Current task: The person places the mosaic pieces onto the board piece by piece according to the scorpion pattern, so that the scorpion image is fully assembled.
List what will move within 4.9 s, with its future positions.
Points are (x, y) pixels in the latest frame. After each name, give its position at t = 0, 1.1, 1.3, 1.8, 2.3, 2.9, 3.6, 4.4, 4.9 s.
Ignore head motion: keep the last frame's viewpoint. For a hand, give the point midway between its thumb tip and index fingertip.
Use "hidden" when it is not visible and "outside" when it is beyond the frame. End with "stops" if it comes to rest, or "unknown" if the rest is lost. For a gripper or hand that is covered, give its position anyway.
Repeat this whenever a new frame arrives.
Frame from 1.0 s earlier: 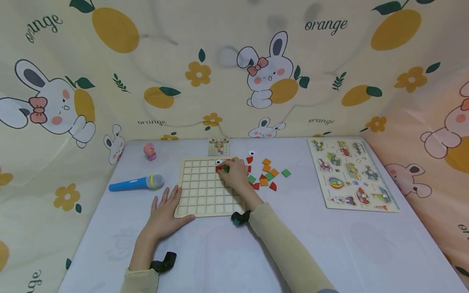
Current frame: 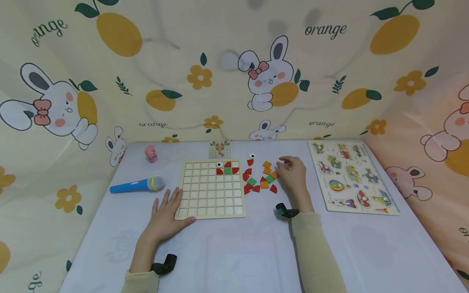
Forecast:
white eye tile: (252, 155) (252, 155) (252, 155) (252, 155) (252, 156) (252, 156) (224, 156) (204, 164) (204, 165)
right hand: (281, 161) (284, 171) (284, 170) (271, 161) (257, 156) (256, 155) (227, 157) (206, 165) (216, 150)

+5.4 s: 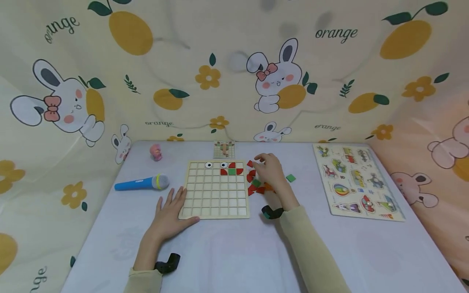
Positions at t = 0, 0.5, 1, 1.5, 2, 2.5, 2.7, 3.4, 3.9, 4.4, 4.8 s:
red quarter-circle tile: (250, 164) (250, 164) (250, 164) (251, 163) (251, 161) (251, 162) (241, 162) (209, 172) stops
right hand: (257, 161) (276, 166) (263, 167) (256, 163) (256, 162) (256, 162) (247, 162) (214, 171) (214, 170) (214, 171) (218, 167)

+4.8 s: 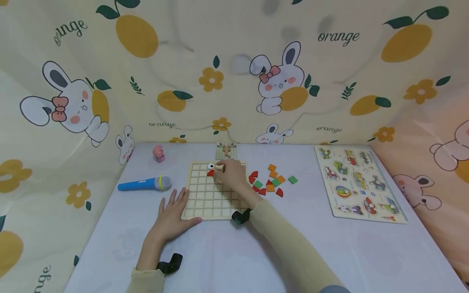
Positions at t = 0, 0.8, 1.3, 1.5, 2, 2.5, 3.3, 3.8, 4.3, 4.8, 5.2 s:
red quarter-circle tile: (279, 192) (279, 192) (279, 192) (279, 192) (280, 190) (270, 184) (208, 166) (203, 164) stops
right hand: (221, 168) (292, 171) (293, 177) (289, 180) (282, 191) (277, 183) (208, 167) (205, 167) (205, 168) (209, 159) (251, 158)

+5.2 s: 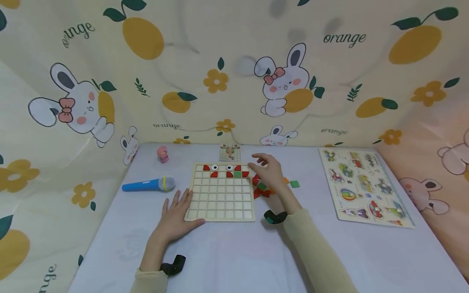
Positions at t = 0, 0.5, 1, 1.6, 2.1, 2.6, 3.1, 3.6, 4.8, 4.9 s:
green square tile: (295, 184) (295, 183) (294, 184) (294, 180) (252, 168) (216, 170) (207, 174) stops
right hand: (255, 160) (299, 180) (301, 185) (300, 181) (258, 169) (221, 170) (212, 174) (212, 174) (279, 177) (279, 180)

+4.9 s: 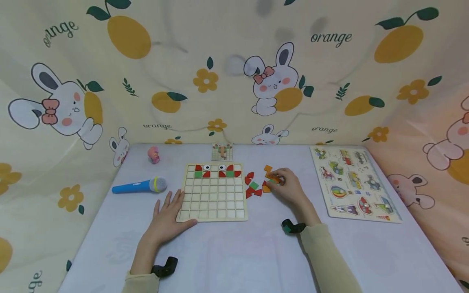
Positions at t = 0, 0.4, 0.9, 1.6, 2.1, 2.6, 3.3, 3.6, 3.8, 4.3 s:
red quarter-circle tile: (258, 192) (258, 192) (258, 194) (258, 187) (262, 182) (257, 193) (261, 190) (261, 191) (261, 191) (261, 187)
right hand: (271, 179) (265, 188) (261, 194) (262, 189) (264, 184) (262, 187) (266, 192) (265, 192) (267, 191) (268, 189)

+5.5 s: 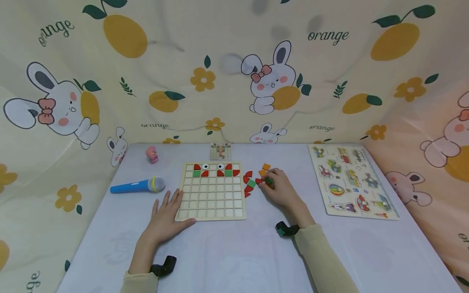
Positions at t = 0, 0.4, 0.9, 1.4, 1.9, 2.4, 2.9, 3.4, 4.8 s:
red quarter-circle tile: (259, 181) (243, 174) (205, 173) (188, 174) stops
right hand: (265, 183) (249, 177) (212, 175) (195, 174) (195, 174) (194, 175) (225, 166) (282, 170) (281, 174)

